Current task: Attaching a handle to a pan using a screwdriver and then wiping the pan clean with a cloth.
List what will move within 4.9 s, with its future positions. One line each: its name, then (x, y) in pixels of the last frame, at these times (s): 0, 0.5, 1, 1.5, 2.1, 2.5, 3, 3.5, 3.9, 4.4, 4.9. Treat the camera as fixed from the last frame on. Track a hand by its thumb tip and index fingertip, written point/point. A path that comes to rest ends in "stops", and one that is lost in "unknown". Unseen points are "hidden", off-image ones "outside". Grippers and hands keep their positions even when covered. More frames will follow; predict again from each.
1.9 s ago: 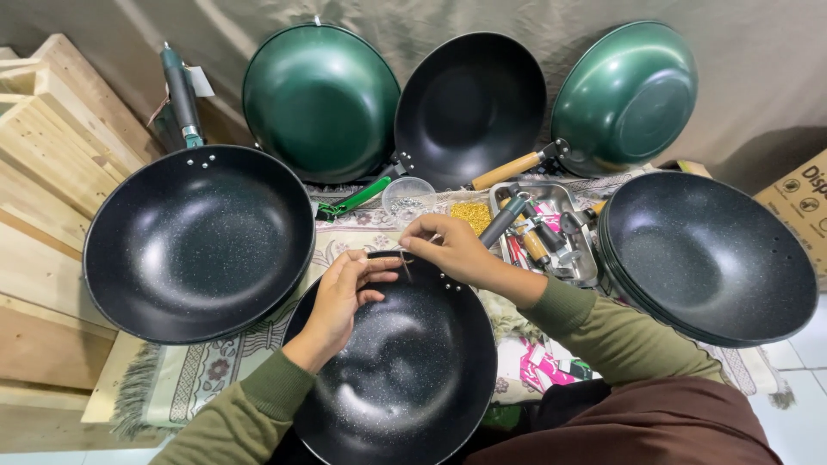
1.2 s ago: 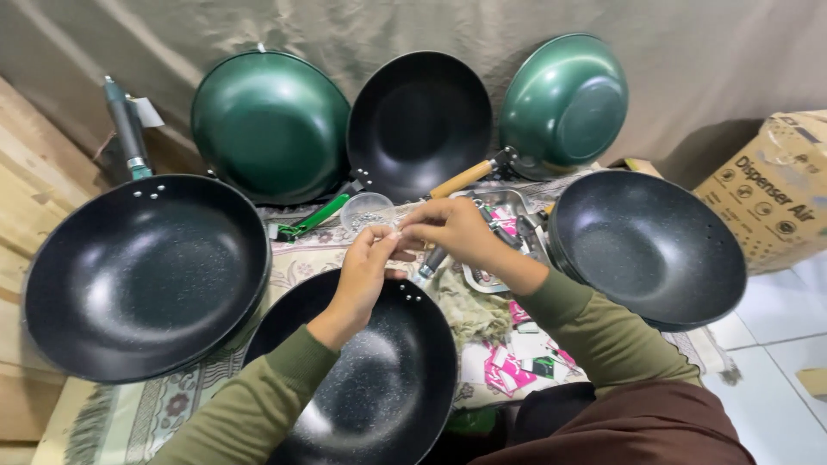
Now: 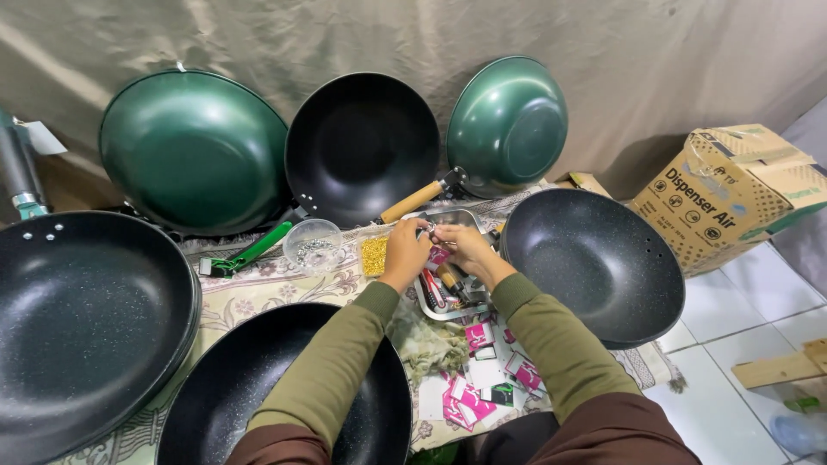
left hand: (425, 235)/(426, 227) (433, 239)/(431, 233) (425, 230)/(419, 230) (423, 225)/(420, 230) (415, 221)/(412, 226) (419, 226)/(416, 231) (422, 227)/(419, 231) stops
right hand: (433, 229)/(433, 226) (433, 228)/(432, 224) (432, 229)/(431, 226) (435, 238)/(433, 229) (441, 270)/(437, 235) (435, 264)/(429, 243) (436, 249)/(437, 239) (442, 231)/(444, 225) (441, 239)/(442, 234) (443, 236)/(442, 230) (440, 230)/(436, 212)

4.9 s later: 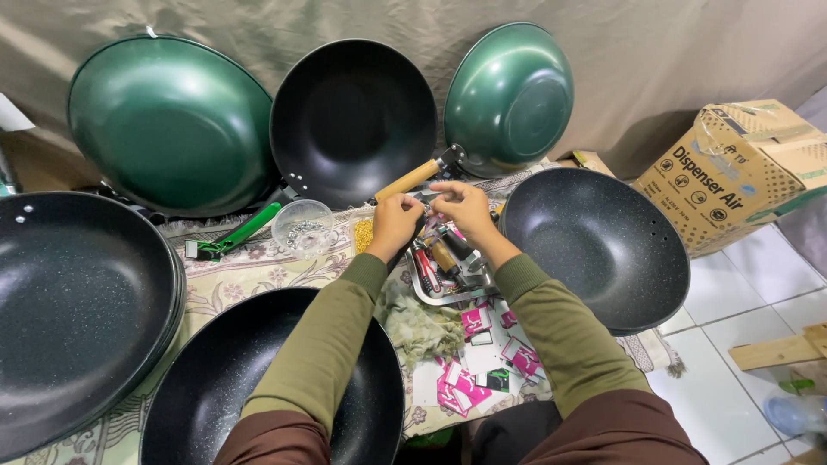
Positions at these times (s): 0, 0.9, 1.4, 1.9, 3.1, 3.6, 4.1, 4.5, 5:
left hand: (421, 205)/(419, 208) (424, 204)/(422, 196) (427, 205)/(420, 188) (424, 208)/(420, 194) (424, 213)/(422, 201) (420, 211)/(410, 197) (422, 210)/(412, 197) stops
right hand: (433, 207)/(430, 188) (432, 203)/(440, 187) (430, 206)/(438, 182) (432, 209)/(435, 184) (426, 216)/(433, 190) (425, 214)/(426, 205) stops

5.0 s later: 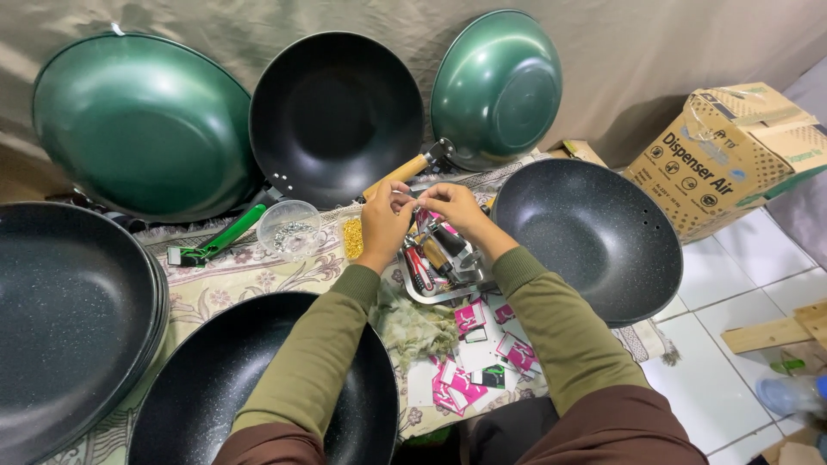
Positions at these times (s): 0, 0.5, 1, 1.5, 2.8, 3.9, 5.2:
left hand: (414, 205)/(407, 193) (413, 208)/(410, 199) (414, 207)/(413, 202) (416, 210)/(414, 200) (417, 207)/(417, 207) (412, 205)/(410, 204) (413, 200)/(409, 206)

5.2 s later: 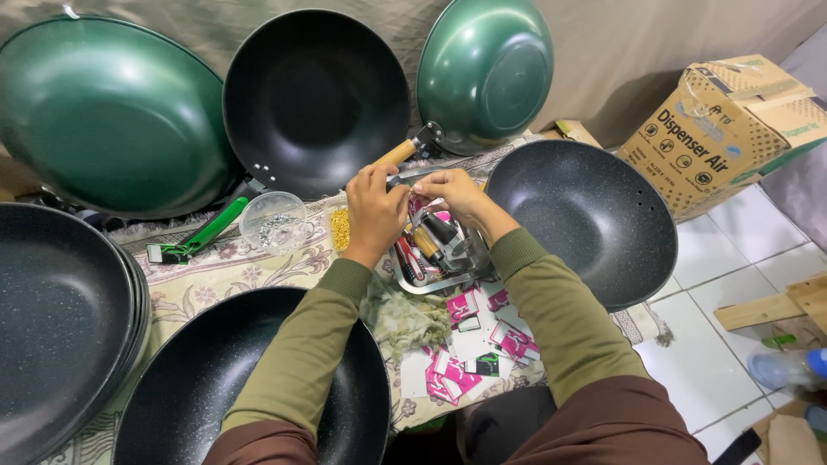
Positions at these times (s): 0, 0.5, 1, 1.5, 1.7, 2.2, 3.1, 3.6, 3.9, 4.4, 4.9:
black speckled wok with grey and green handle: (251, 391) (251, 391) (251, 391) (251, 391) (251, 391) (251, 391) (269, 395) (274, 400) (275, 399) (280, 392) (281, 393)
pale green wiping cloth: (407, 319) (407, 319) (407, 319) (407, 319) (407, 319) (407, 319) (407, 319) (406, 314) (402, 294) (360, 237) (351, 253)
left hand: (407, 189)/(403, 195) (404, 189)/(401, 198) (406, 191)/(402, 198) (408, 193)/(402, 196) (405, 192)/(401, 198) (406, 191)/(403, 195) (364, 287)/(349, 267) (361, 282)/(342, 270) (362, 280)/(343, 271) (363, 280)/(342, 276) (358, 281)/(342, 278)
right hand: (414, 186)/(414, 187) (410, 190)/(412, 189) (409, 192)/(412, 190) (407, 189)/(410, 187) (407, 190)/(410, 186) (410, 187)/(410, 186) (395, 238)/(390, 238) (408, 300)/(388, 285) (395, 258)/(387, 247) (382, 186)/(377, 167) (352, 294)/(341, 259)

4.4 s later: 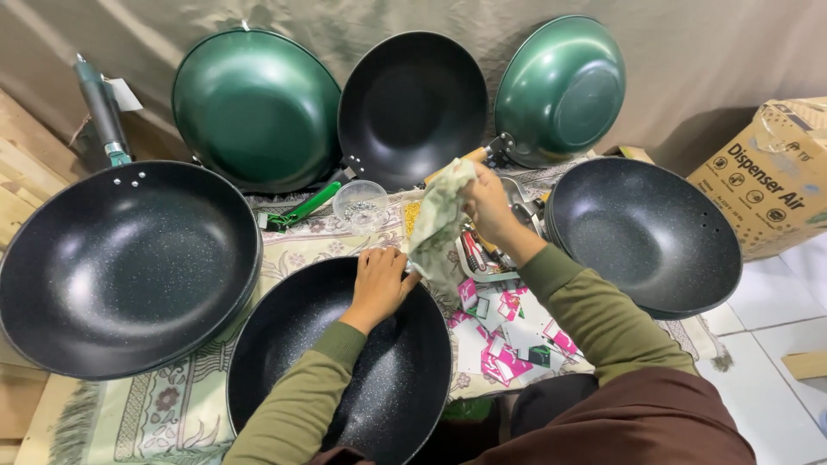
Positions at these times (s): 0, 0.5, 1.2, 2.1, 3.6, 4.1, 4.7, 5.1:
pale green wiping cloth: (438, 222) (428, 235) (432, 237) (430, 248) (401, 253) (385, 243) (351, 325) (380, 301)
left hand: (421, 274)/(402, 268) (417, 274)/(401, 271) (423, 272)/(403, 262) (425, 276)/(407, 260) (424, 280)/(393, 244) (378, 256)/(387, 231) (357, 355)/(376, 323) (386, 318)/(403, 311)
right hand: (452, 188)/(448, 171) (411, 285)/(404, 252) (429, 228)/(432, 204) (435, 228)/(433, 212) (396, 255)/(401, 242) (387, 229)/(399, 214) (400, 270)/(408, 266) (400, 269)/(411, 267)

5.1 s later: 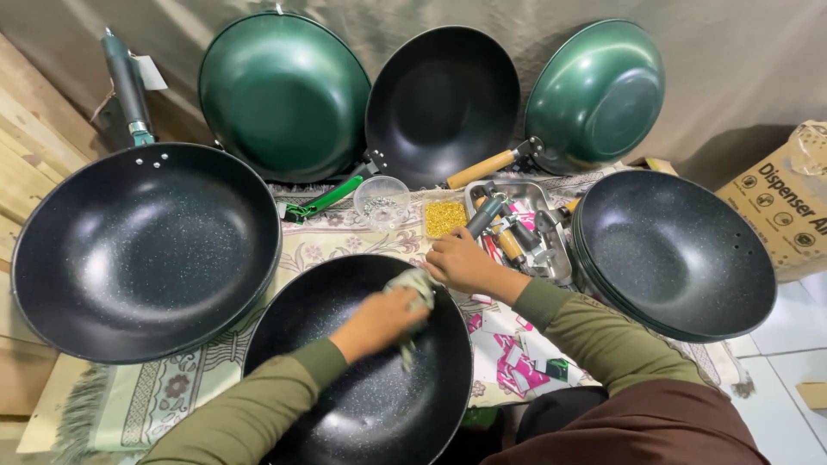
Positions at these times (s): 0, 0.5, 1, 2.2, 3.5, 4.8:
black speckled wok with grey and green handle: (358, 362) (373, 322) (375, 321) (376, 320) (374, 323) (369, 323)
pale green wiping cloth: (411, 300) (331, 261) (404, 356) (418, 267) (366, 272) (491, 194)
left hand: (407, 316)/(425, 310) (336, 276)/(337, 271) (414, 359)/(431, 333) (334, 261)/(317, 219) (338, 261)/(324, 232) (338, 261)/(324, 232)
right hand: (424, 266)/(434, 265) (445, 237)/(457, 239) (444, 233)/(440, 229) (414, 255)/(388, 242) (354, 272)/(333, 236) (500, 177)/(491, 177)

